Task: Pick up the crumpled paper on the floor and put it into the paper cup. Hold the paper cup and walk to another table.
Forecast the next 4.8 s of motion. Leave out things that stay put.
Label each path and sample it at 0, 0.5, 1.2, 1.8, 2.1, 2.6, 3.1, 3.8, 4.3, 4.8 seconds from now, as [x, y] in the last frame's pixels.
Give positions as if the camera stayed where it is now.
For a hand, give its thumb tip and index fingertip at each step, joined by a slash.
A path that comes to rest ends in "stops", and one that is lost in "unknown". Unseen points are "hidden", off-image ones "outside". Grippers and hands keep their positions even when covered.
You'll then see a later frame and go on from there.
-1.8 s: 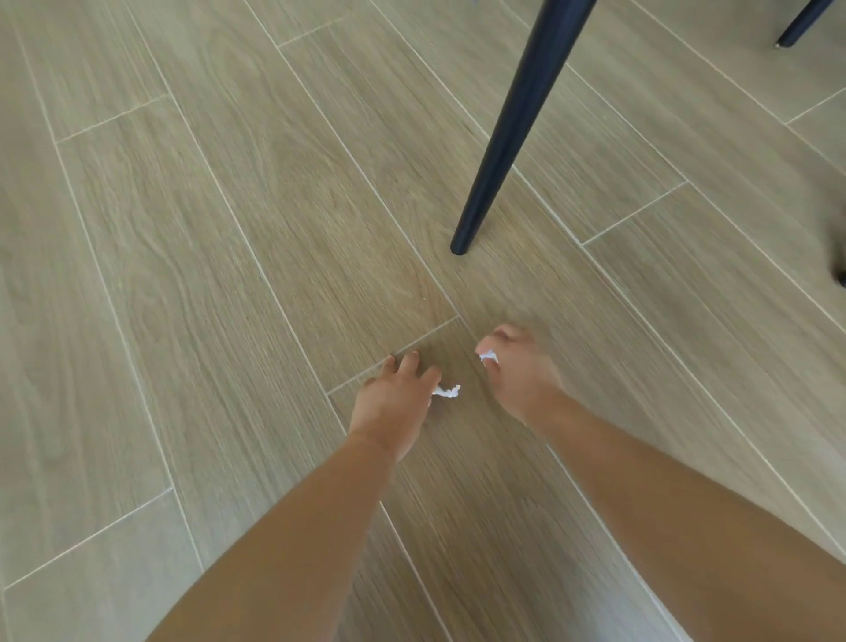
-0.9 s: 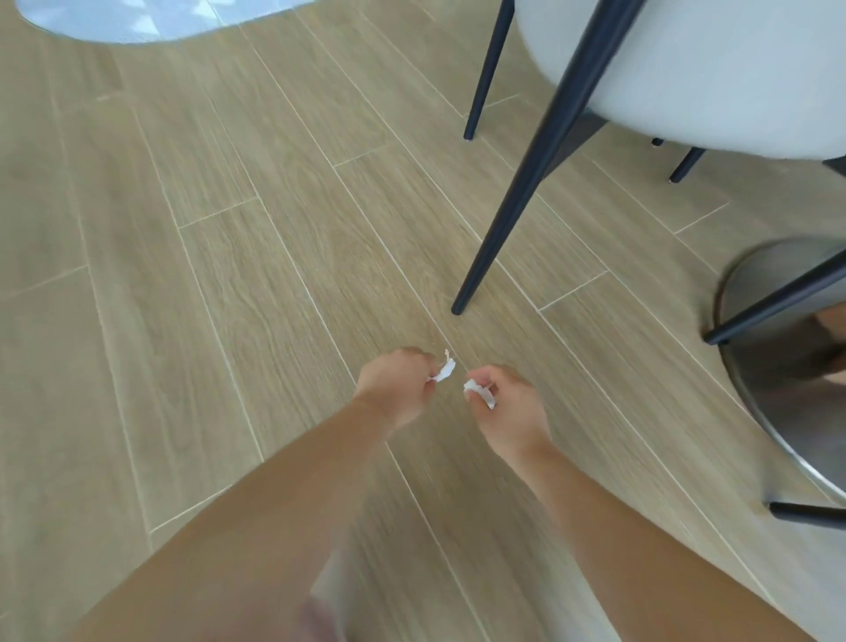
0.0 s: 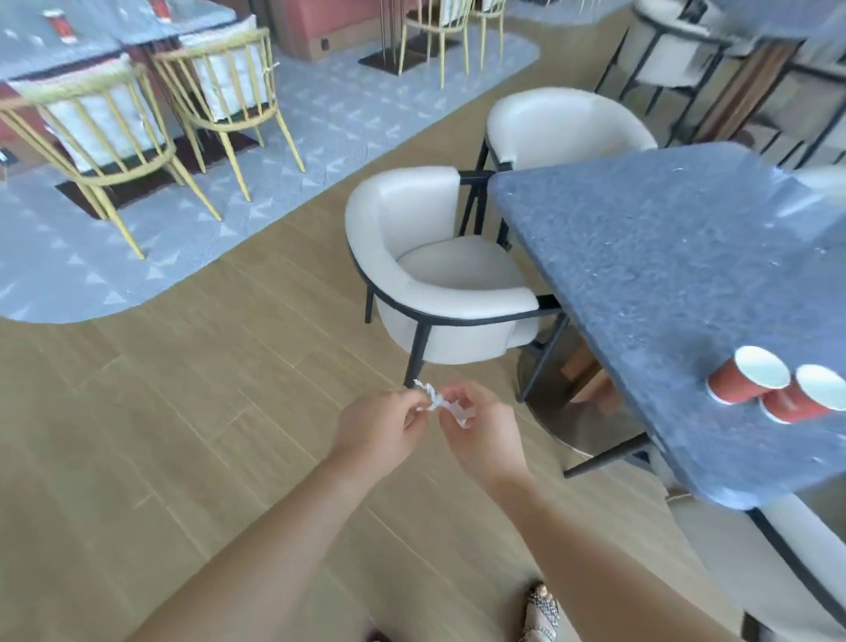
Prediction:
twisted white paper scrap: [430, 394] [567, 398] [841, 369] hidden hidden hidden hidden hidden hidden hidden
crumpled white paper scrap: [456, 412] [592, 431] outside outside hidden hidden hidden hidden hidden hidden
red paper cup: [745, 376] [745, 376] [745, 376] [745, 376] [747, 374] [743, 386] [735, 367] [607, 266] [445, 250] [334, 260]
red paper cup: [802, 394] [802, 394] [802, 394] [802, 394] [803, 392] [796, 397] [805, 362] [663, 268] [492, 238] [370, 243]
left hand: [426, 410]/[430, 403] [565, 412]/[567, 411] [839, 375]/[825, 369] [794, 358]/[788, 358] [798, 372]/[784, 373] [781, 374]/[774, 378] [777, 361]/[779, 362] [636, 260]/[641, 258] [453, 244]/[459, 242] [335, 244]/[339, 246]
right hand: [443, 411]/[438, 408] [575, 424]/[570, 417] outside [838, 384]/[836, 367] [822, 398]/[811, 386] [828, 402]/[808, 398] [830, 360]/[815, 364] [683, 263]/[670, 266] [488, 242]/[486, 249] [362, 244]/[360, 246]

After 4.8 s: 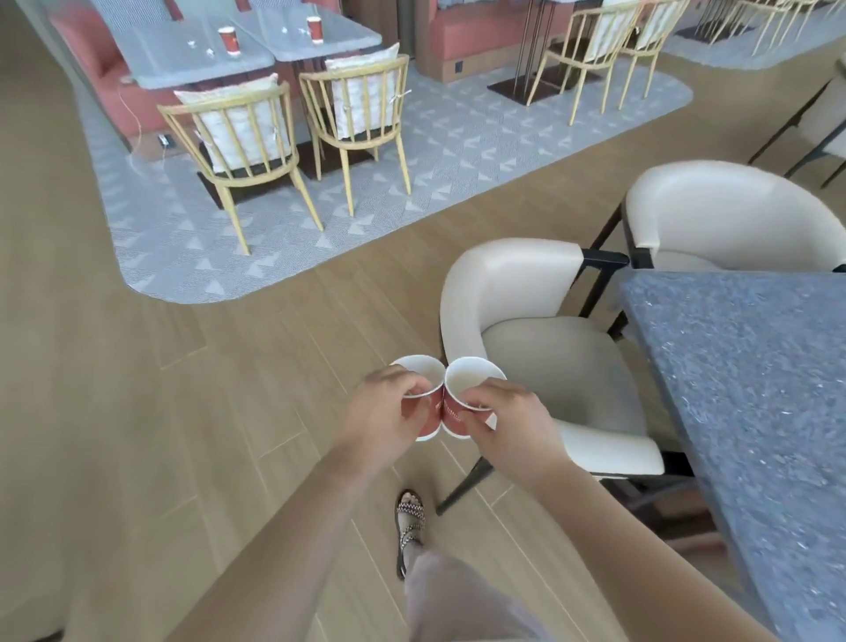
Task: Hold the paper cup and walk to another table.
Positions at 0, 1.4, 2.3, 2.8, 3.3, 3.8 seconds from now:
red paper cup: [420, 393] [388, 129] [515, 72] [554, 55] [573, 27] [620, 12]
red paper cup: [471, 393] [404, 112] [529, 60] [568, 41] [587, 16] [634, 2]
left hand: [427, 399]/[431, 402] [387, 131]/[392, 129] [514, 73]/[517, 74] [553, 55]/[557, 54] [573, 27]/[576, 26] [618, 11]/[622, 11]
right hand: [461, 410]/[458, 412] [409, 135]/[404, 131] [531, 77]/[529, 77] [569, 56]/[568, 56] [587, 32]/[586, 31] [632, 18]/[632, 16]

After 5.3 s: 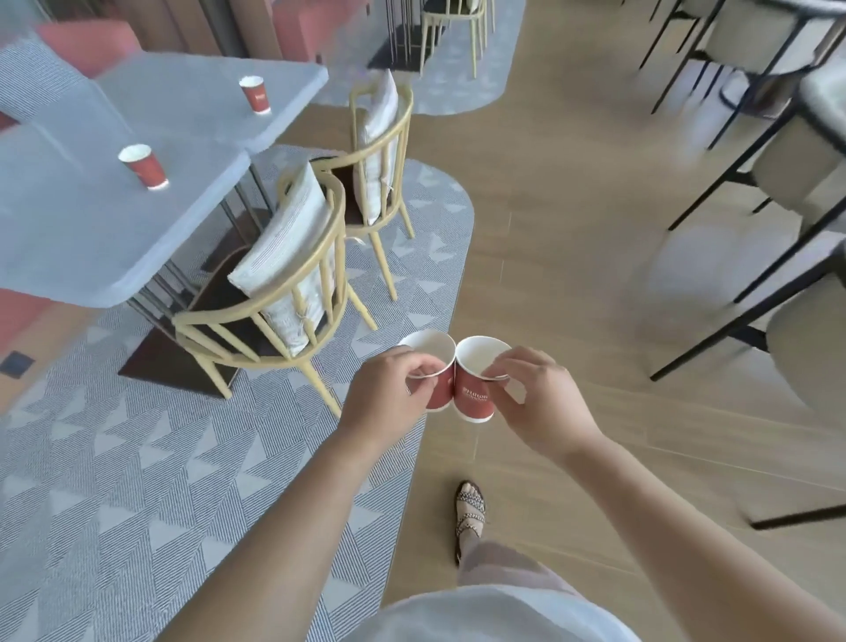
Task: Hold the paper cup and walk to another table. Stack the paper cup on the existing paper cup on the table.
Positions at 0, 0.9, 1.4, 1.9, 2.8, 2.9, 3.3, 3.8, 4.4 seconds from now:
red paper cup: [431, 367] [390, 164] [366, 106] [334, 81] [231, 85] [220, 85] [167, 85] [108, 96] [144, 127]
red paper cup: [480, 376] [426, 160] [390, 96] [351, 66] [252, 79] [242, 83] [213, 90] [183, 101] [204, 103]
left hand: [432, 378]/[442, 370] [392, 171]/[397, 164] [368, 110]/[371, 107] [335, 81]/[336, 81] [242, 91]/[242, 91] [231, 90]/[230, 91] [181, 94]/[178, 90] [125, 105]/[121, 101] [154, 133]/[152, 132]
right hand: [493, 385]/[486, 381] [435, 166]/[431, 161] [398, 103]/[395, 98] [359, 69]/[355, 66] [263, 85]/[261, 85] [255, 89]/[253, 88] [229, 95]/[227, 91] [200, 105]/[198, 103] [220, 109]/[217, 101]

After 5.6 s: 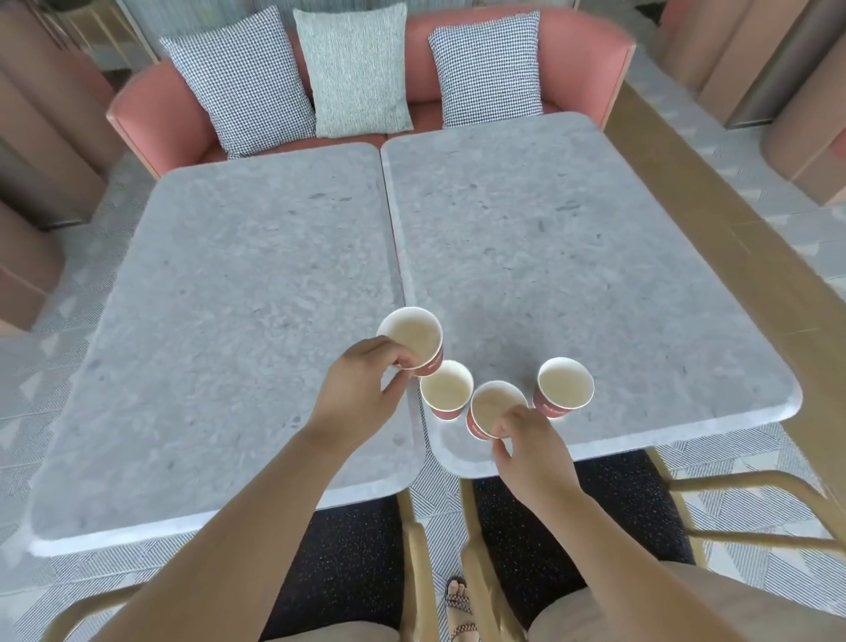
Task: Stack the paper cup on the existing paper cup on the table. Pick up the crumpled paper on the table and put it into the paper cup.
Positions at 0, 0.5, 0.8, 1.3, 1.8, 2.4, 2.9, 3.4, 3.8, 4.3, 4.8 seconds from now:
red paper cup: [412, 340] [389, 373] [419, 344] [454, 382] [453, 382] [344, 463] outside hidden hidden hidden outside
red paper cup: [494, 410] [502, 395] [564, 358] [564, 383] [551, 387] [406, 451] outside outside hidden outside outside
red paper cup: [447, 390] [447, 390] [447, 390] [447, 390] [471, 394] [332, 536] outside hidden hidden hidden hidden
red paper cup: [562, 388] [562, 388] [562, 388] [562, 388] [538, 412] [406, 486] outside outside hidden outside outside
left hand: [406, 371]/[409, 365] [383, 402]/[388, 394] [415, 378]/[420, 372] [444, 408]/[454, 403] [456, 404]/[461, 398] [339, 488]/[345, 467] outside unknown
right hand: [497, 436]/[495, 433] [505, 428]/[502, 422] [560, 398]/[562, 391] [565, 412]/[560, 404] [542, 408]/[541, 405] [411, 477]/[404, 466] outside outside unknown

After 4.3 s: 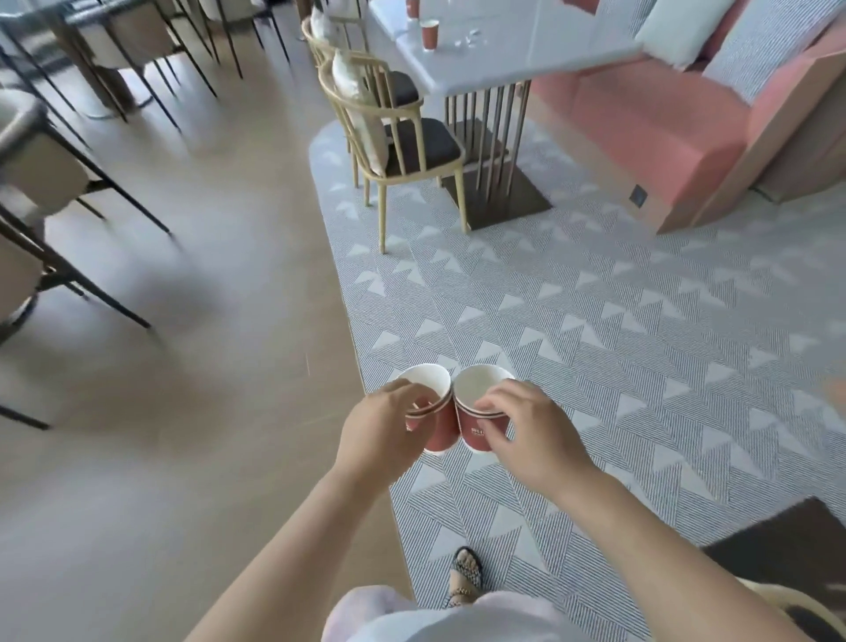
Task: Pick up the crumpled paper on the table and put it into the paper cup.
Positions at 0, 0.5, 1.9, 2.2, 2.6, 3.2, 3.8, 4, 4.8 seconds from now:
red paper cup: [428, 393] [457, 264] [475, 57] [483, 43] [467, 18] [452, 18] [453, 27] stops
red paper cup: [482, 393] [497, 271] [500, 63] [506, 49] [489, 23] [473, 20] [470, 27] stops
red paper cup: [438, 429] [461, 273] [480, 63] [487, 50] [471, 27] [457, 28] [457, 40] [456, 42] [453, 48]
red paper cup: [478, 429] [488, 260] [497, 44] [502, 31] [484, 8] [469, 9] [468, 19] [468, 22] [464, 27]
left hand: [429, 416]/[436, 407] [458, 276]/[463, 271] [480, 62]/[480, 62] [487, 50]/[486, 48] [469, 25]/[471, 22] [452, 21]/[453, 20] [456, 29]/[455, 31] [455, 33]/[455, 34] [430, 19]/[428, 18]
right hand: [481, 420]/[478, 415] [493, 279]/[492, 277] [499, 67]/[500, 64] [505, 53]/[508, 49] [488, 28]/[490, 23] [475, 22]/[476, 19] [472, 27]/[472, 26] [471, 30]/[471, 29] [443, 17]/[442, 15]

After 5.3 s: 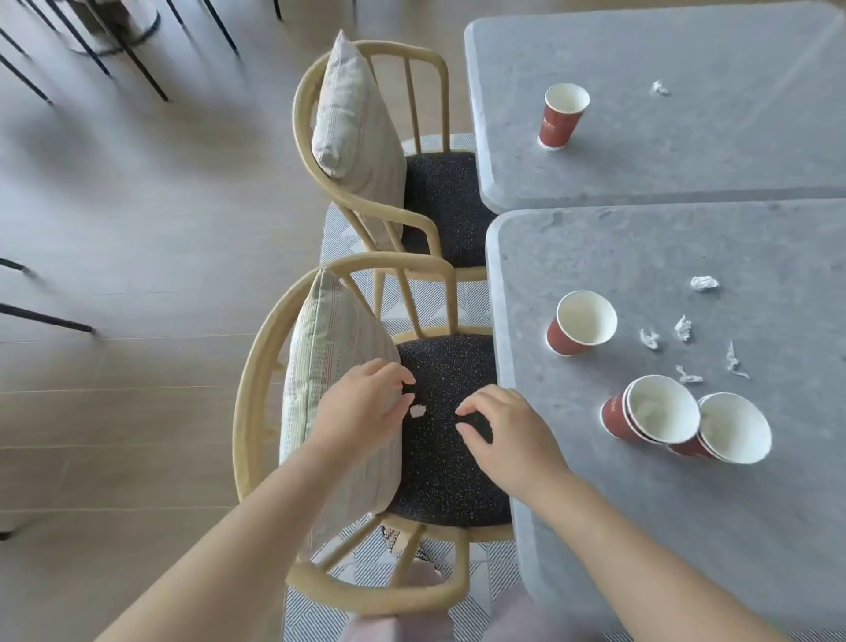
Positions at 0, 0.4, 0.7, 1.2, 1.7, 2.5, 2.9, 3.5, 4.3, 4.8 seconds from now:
small white paper wad: [418, 410] [418, 410] [418, 410] [418, 410] [432, 402] [456, 367] [541, 356] [683, 403] hidden hidden
left hand: [409, 390]/[411, 380] [404, 360]/[409, 350] [406, 369]/[417, 364] [412, 358]/[420, 351] [410, 366]/[417, 357] [440, 364]/[454, 343] [539, 355]/[545, 339] [682, 400]/[677, 387] [692, 342]/[691, 329] [686, 334]/[691, 329]
right hand: [458, 423]/[456, 414] [423, 379]/[424, 373] [431, 397]/[435, 384] [425, 407]/[430, 393] [434, 405]/[434, 405] [460, 373]/[461, 368] [546, 363]/[547, 354] [719, 409]/[717, 391] [751, 356]/[744, 342] [692, 371]/[688, 359]

